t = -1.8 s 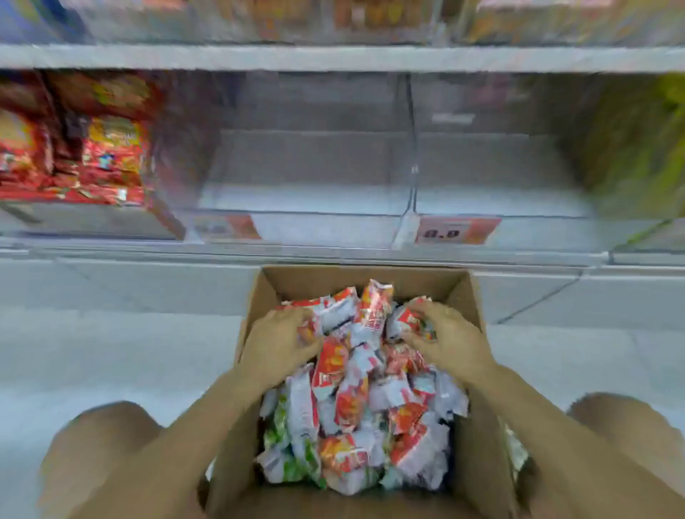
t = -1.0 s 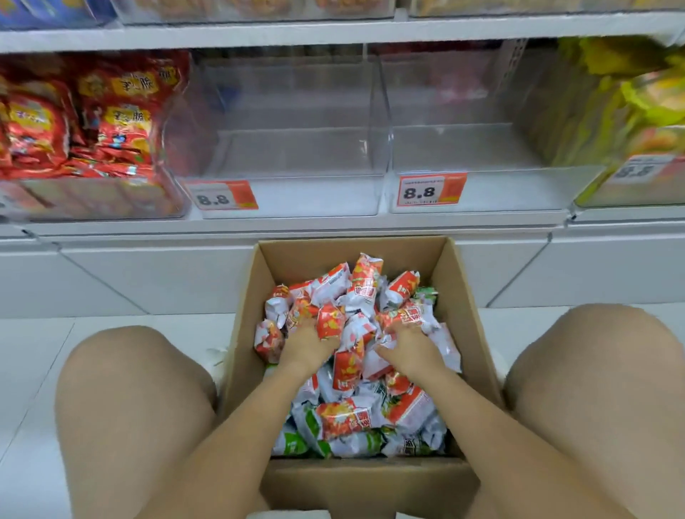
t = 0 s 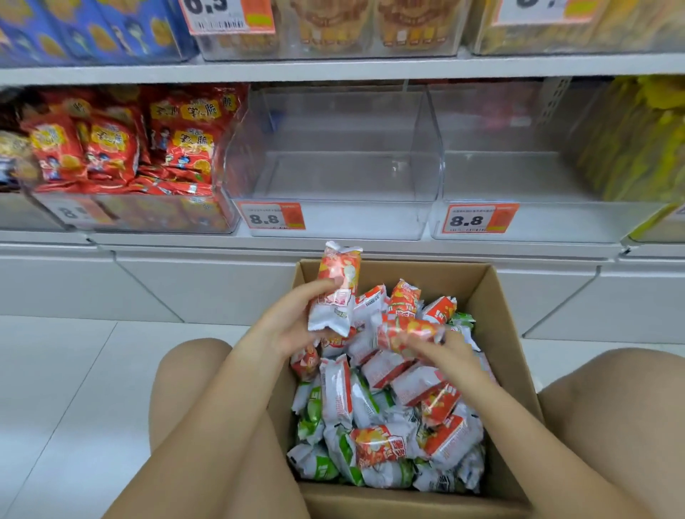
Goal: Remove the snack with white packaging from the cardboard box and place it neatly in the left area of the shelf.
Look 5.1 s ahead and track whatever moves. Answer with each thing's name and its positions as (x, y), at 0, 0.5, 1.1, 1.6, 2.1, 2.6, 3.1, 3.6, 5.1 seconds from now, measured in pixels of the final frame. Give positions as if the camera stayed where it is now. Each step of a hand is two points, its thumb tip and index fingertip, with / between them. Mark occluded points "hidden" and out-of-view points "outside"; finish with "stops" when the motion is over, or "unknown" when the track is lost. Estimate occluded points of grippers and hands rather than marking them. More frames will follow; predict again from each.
white and red snack packet: (336, 287) (346, 277) (384, 263) (346, 220) (292, 154) (283, 150) (276, 150) (275, 145) (275, 145)
white and red snack packet: (407, 333) (425, 301) (422, 269) (369, 191) (301, 124) (283, 125) (278, 122) stops
white and red snack packet: (336, 391) (336, 391) (336, 391) (336, 391) (336, 391) (336, 391) (336, 391) (336, 391) (335, 340)
white and red snack packet: (417, 382) (417, 382) (417, 382) (417, 382) (417, 382) (417, 382) (417, 382) (417, 382) (386, 336)
left hand: (344, 284)/(350, 288) (348, 279)/(344, 273) (405, 253)/(378, 204) (353, 181)/(332, 162) (279, 199)/(277, 206) (277, 196)/(277, 203) (277, 197)/(277, 204) (282, 238)/(285, 235) (332, 329)/(352, 323)
right hand: (397, 339)/(411, 344) (426, 304)/(422, 298) (404, 257)/(396, 250) (333, 227)/(341, 207) (282, 139)/(290, 151) (271, 160)/(284, 132) (267, 154)/(283, 128) (330, 194)/(321, 195) (388, 333)/(377, 339)

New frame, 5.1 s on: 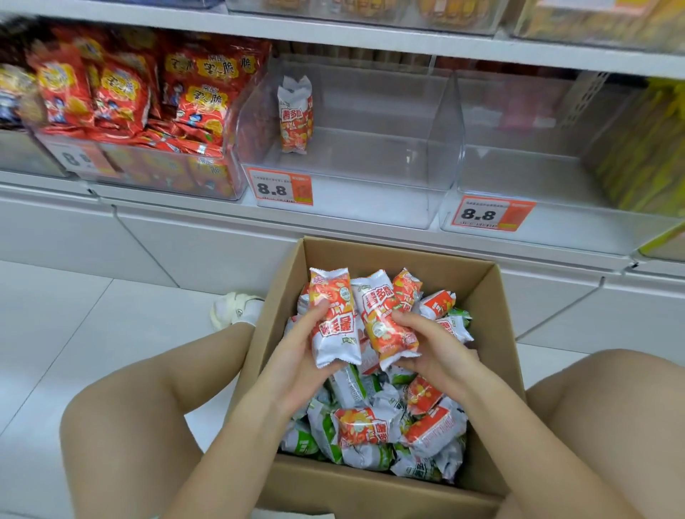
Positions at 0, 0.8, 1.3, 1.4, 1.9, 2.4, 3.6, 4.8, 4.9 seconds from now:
white and red snack packet: (334, 317) (342, 305) (331, 151) (320, 119) (275, 144) (290, 149) (284, 153) (280, 139) (280, 139)
white and red snack packet: (385, 319) (364, 274) (308, 142) (303, 111) (279, 114) (296, 121) (287, 117) stops
left hand: (332, 305)/(352, 303) (365, 289)/(350, 255) (263, 142)/(240, 114) (259, 151)/(223, 116) (259, 159)/(231, 130) (258, 157)/(231, 129) (259, 158)/(230, 130) (311, 311)/(320, 299) (340, 357)/(347, 346)
right hand: (388, 316)/(376, 321) (350, 297)/(353, 264) (316, 140)/(319, 147) (301, 106)/(313, 109) (263, 152)/(276, 120) (278, 155)/(292, 157) (277, 163)/(284, 143) (385, 299)/(380, 295) (396, 359)/(396, 349)

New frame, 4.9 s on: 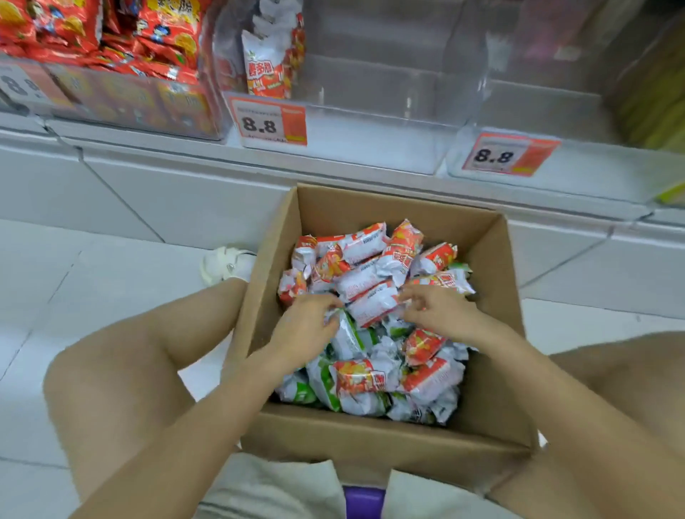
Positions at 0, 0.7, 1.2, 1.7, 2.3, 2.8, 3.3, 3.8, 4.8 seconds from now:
white and red snack packet: (366, 376) (363, 335) (350, 280) (366, 265) (278, 105) (255, 51) (259, 75) stops
white and red snack packet: (432, 379) (410, 341) (411, 301) (408, 251) (349, 124) (337, 39) (320, 32) (315, 30) (320, 32)
left hand: (338, 311)/(345, 299) (374, 349)/(364, 333) (366, 271)/(367, 262) (380, 252)/(383, 251) (289, 100)/(264, 83) (255, 69)/(237, 20) (264, 80)/(258, 54) (262, 82)/(258, 60) (374, 309)/(363, 289)
right hand: (397, 311)/(396, 301) (411, 363)/(416, 333) (420, 290)/(402, 299) (415, 242)/(405, 244) (338, 109)/(356, 112) (331, 37)/(337, 38) (307, 32)/(318, 31) (309, 37)/(335, 30) (450, 343)/(421, 307)

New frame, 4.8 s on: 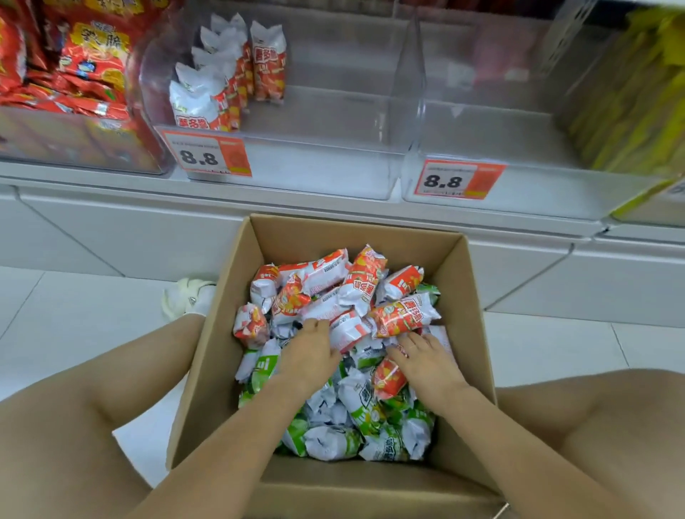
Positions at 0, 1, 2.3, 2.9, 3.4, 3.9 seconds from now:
white and red snack packet: (349, 330) (312, 336) (320, 275) (342, 250) (314, 238) (264, 149)
white and red snack packet: (390, 378) (382, 332) (410, 284) (460, 271) (354, 244) (286, 105)
left hand: (336, 343)/(326, 320) (307, 301)/(340, 304) (304, 241)/(352, 255) (347, 275)/(325, 226) (337, 217)/(317, 169) (234, 78)/(260, 62)
right hand: (419, 374)/(387, 336) (380, 339)/(389, 305) (404, 300)/(418, 281) (476, 258)/(477, 246) (352, 204)/(337, 211) (223, 136)/(294, 86)

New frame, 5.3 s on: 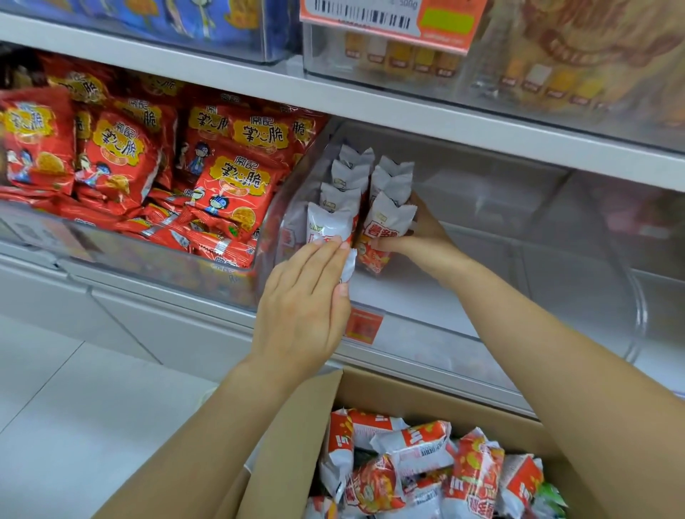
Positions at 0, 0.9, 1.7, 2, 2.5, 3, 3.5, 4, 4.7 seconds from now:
white and red snack packet: (382, 232) (378, 232) (381, 232) (410, 271) stops
white and red snack packet: (473, 474) (473, 474) (473, 474) (473, 474) (473, 474) (477, 471) (458, 476) outside outside
left hand: (339, 274)/(338, 243) (340, 275)/(337, 244) (342, 279)/(338, 246) (389, 369)/(382, 316) outside (498, 506)/(451, 478) (479, 506)/(439, 470) outside/(479, 495) outside
right hand: (372, 245)/(386, 197) (370, 236)/(382, 204) (373, 228)/(404, 180) (484, 277)/(488, 246) outside outside/(540, 514) outside/(564, 505) outside outside/(549, 518)

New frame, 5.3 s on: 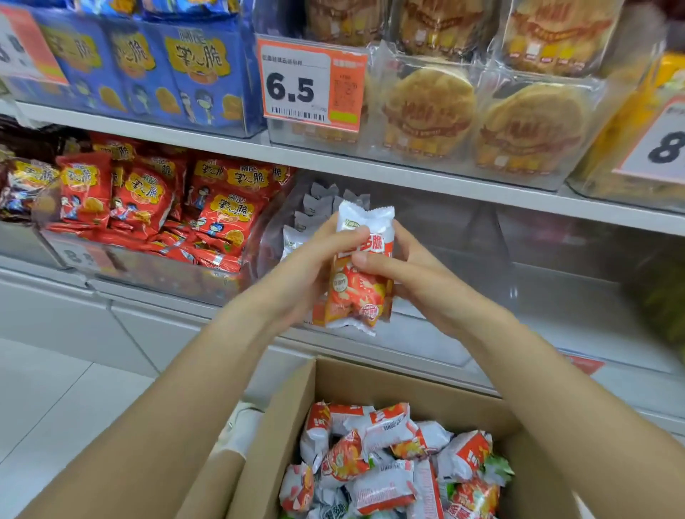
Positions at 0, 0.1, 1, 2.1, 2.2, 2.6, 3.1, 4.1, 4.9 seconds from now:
white and red snack packet: hidden hidden (375, 280) (345, 228) stops
white and red snack packet: (359, 268) (361, 242) (348, 268) (331, 277) stops
white and red snack packet: (386, 289) (388, 269) hidden (348, 257) (349, 257) (339, 250) stops
white and red snack packet: (345, 457) (345, 457) (345, 457) (345, 457) (345, 457) (345, 457) (345, 457) (339, 469) (414, 518)
white and red snack packet: (382, 487) (382, 487) (382, 487) (382, 487) (382, 487) (382, 487) (382, 487) (396, 517) outside
left hand: (373, 234)/(380, 221) (367, 221)/(376, 205) (361, 265)/(358, 243) (335, 273)/(327, 261) (332, 271)/(328, 254) (317, 267)/(323, 237) (346, 491)/(355, 479) (342, 452)/(317, 436) outside
right hand: (349, 261)/(355, 225) (343, 245)/(363, 212) (388, 280)/(406, 291) (370, 223)/(350, 236) (368, 224)/(341, 240) (371, 227)/(347, 238) (424, 425)/(411, 435) outside/(406, 498) outside/(451, 503)

